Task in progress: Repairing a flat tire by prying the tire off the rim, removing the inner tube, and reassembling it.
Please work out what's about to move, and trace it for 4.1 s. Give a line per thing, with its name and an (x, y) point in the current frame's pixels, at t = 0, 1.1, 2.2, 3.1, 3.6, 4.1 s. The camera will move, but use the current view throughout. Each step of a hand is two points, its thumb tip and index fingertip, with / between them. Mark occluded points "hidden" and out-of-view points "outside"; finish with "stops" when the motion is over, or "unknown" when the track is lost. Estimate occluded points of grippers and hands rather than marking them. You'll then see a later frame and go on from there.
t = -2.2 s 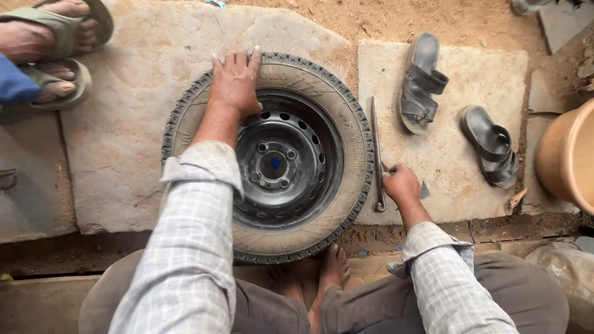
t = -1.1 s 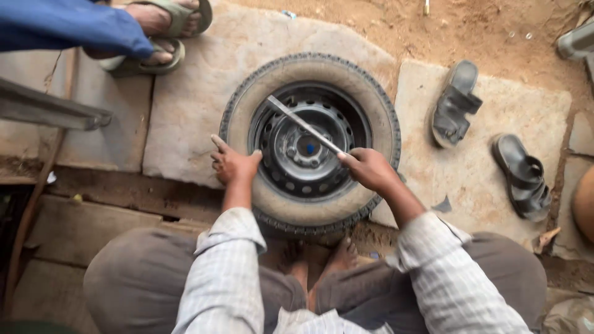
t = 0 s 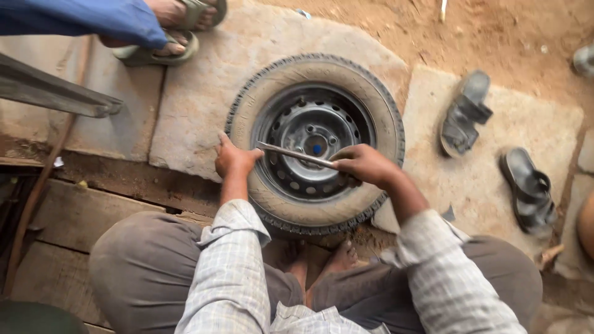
car tire on black steel rim: (316, 144) (298, 148) (328, 157) (329, 156) (314, 137) (312, 136)
metal tire lever: (314, 160) (233, 136) (207, 99) (272, 38) (317, 121) (324, 127)
left hand: (262, 153)/(215, 131) (339, 177)/(313, 162) (227, 155)/(226, 181) (233, 152)/(242, 176) (242, 125)/(220, 148) (255, 123)/(224, 142)
right hand: (335, 165)/(330, 164) (205, 172)/(207, 156) (176, 144)/(182, 133) outside/(272, 8) (343, 56)/(323, 80) (339, 67)/(327, 96)

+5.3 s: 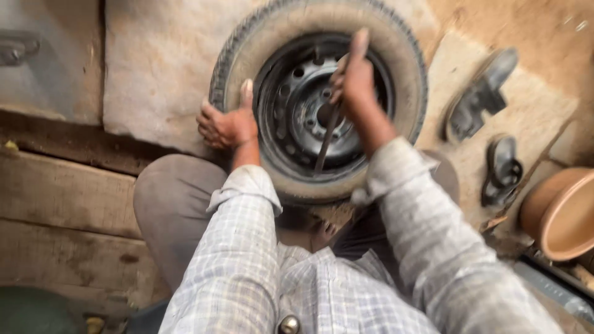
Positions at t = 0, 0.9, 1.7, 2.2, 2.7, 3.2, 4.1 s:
metal tire lever: (333, 119) (346, 225) (362, 212) (398, 193) (358, 133) (338, 107) (332, 107)
left hand: (249, 85)/(203, 103) (246, 83)/(199, 98) (248, 81)/(201, 97) (247, 125)/(202, 142) (254, 125)/(206, 142) (257, 124)/(211, 140) (257, 123)/(211, 140)
right hand: (362, 36)/(343, 71) (374, 297)/(379, 284) (388, 238)/(398, 234) (421, 208)/(420, 193) (347, 122)/(352, 115) (330, 20)/(323, 52) (300, 37)/(309, 66)

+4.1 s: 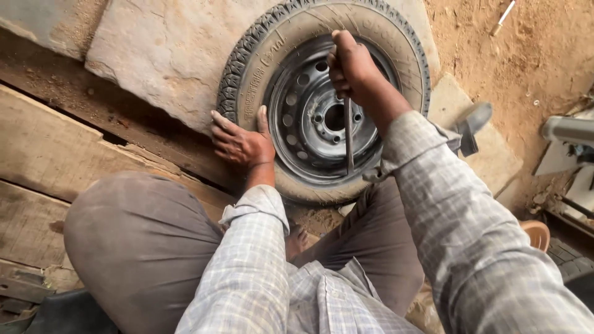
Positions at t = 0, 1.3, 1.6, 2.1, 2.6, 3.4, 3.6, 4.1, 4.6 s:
car tire on black steel rim: (325, 102) (328, 99) (325, 103) (329, 99) (333, 95) (361, 85) (369, 90) (349, 90) (346, 93)
metal tire lever: (348, 109) (388, 198) (400, 234) (405, 214) (409, 213) (315, 212) (318, 194) (365, 191) (391, 147)
left hand: (262, 108)/(208, 112) (261, 100)/(207, 106) (260, 103)/(207, 108) (260, 97)/(207, 100) (375, 151)/(347, 105) (341, 125)/(348, 115) (332, 64)/(308, 35) (255, 69)/(216, 93) (255, 78)/(224, 99)
right hand: (336, 30)/(337, 62) (414, 214)/(403, 223) (419, 276)/(418, 278) (430, 235)/(435, 230) (426, 236)/(439, 237) (314, 233)/(318, 243) (324, 228)/(325, 237) (388, 219)/(395, 217) (411, 145)/(418, 149)

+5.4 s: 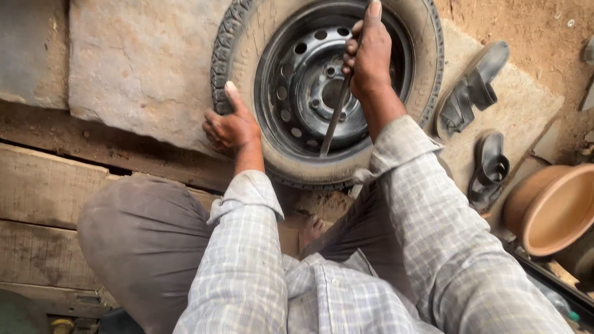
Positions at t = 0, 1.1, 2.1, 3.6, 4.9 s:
car tire on black steel rim: (328, 83) (328, 79) (324, 82) (333, 67) (334, 71)
metal tire lever: (343, 93) (336, 93) (331, 101) (337, 238) (289, 170)
left hand: (229, 88)/(212, 114) (229, 84)/(209, 109) (226, 85)/(204, 110) (374, 127)/(346, 78) (270, 29)/(202, 35)
right hand: (374, 5)/(354, 31) outside/(363, 26) (377, 20)/(353, 50) (330, 252)/(336, 241) (285, 197)/(289, 184)

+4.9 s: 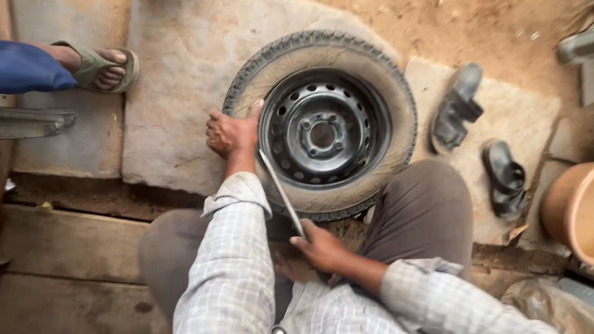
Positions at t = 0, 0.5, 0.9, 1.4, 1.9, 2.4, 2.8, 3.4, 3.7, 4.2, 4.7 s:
metal tire lever: (292, 213) (334, 173) (340, 151) (333, 153) (331, 148) (335, 153) (345, 172) (314, 243) (298, 243) (272, 229) (284, 210)
left hand: (263, 105)/(214, 118) (268, 111)/(225, 120) (269, 114)/(225, 123) (270, 115)/(226, 123) (270, 114)/(228, 124) (271, 114)/(231, 124) (271, 113)/(231, 121) (270, 110)/(226, 117) (278, 136)/(224, 127) (269, 155)/(207, 128) (246, 113)/(209, 118)
right hand: (290, 238)/(295, 226) (373, 186)/(368, 173) (353, 148)/(382, 143) (348, 147)/(360, 132) (344, 143)/(356, 128) (345, 154)/(370, 140) (369, 174)/(369, 169) (318, 275)/(317, 266) (288, 271)/(288, 264) (262, 256)/(263, 262) (295, 246)/(294, 241)

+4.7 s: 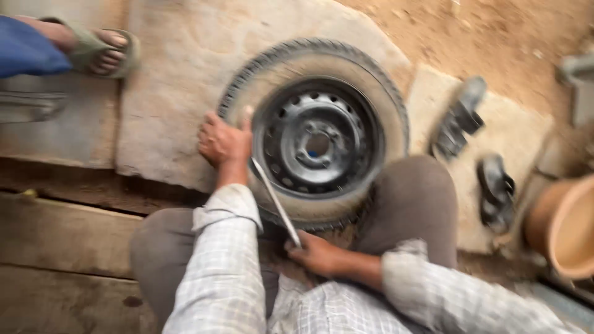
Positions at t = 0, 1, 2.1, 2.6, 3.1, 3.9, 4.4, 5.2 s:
metal tire lever: (282, 215) (465, 66) (361, 65) (383, 50) (327, 128) (324, 141) (330, 147) (320, 157)
right hand: (291, 253)/(290, 247) (461, 117)/(451, 114) (366, 64)/(382, 69) (472, 18)/(433, 31) (392, 51)/(373, 75) (378, 81)/(361, 98) (387, 93)/(372, 106) (364, 113)/(349, 128)

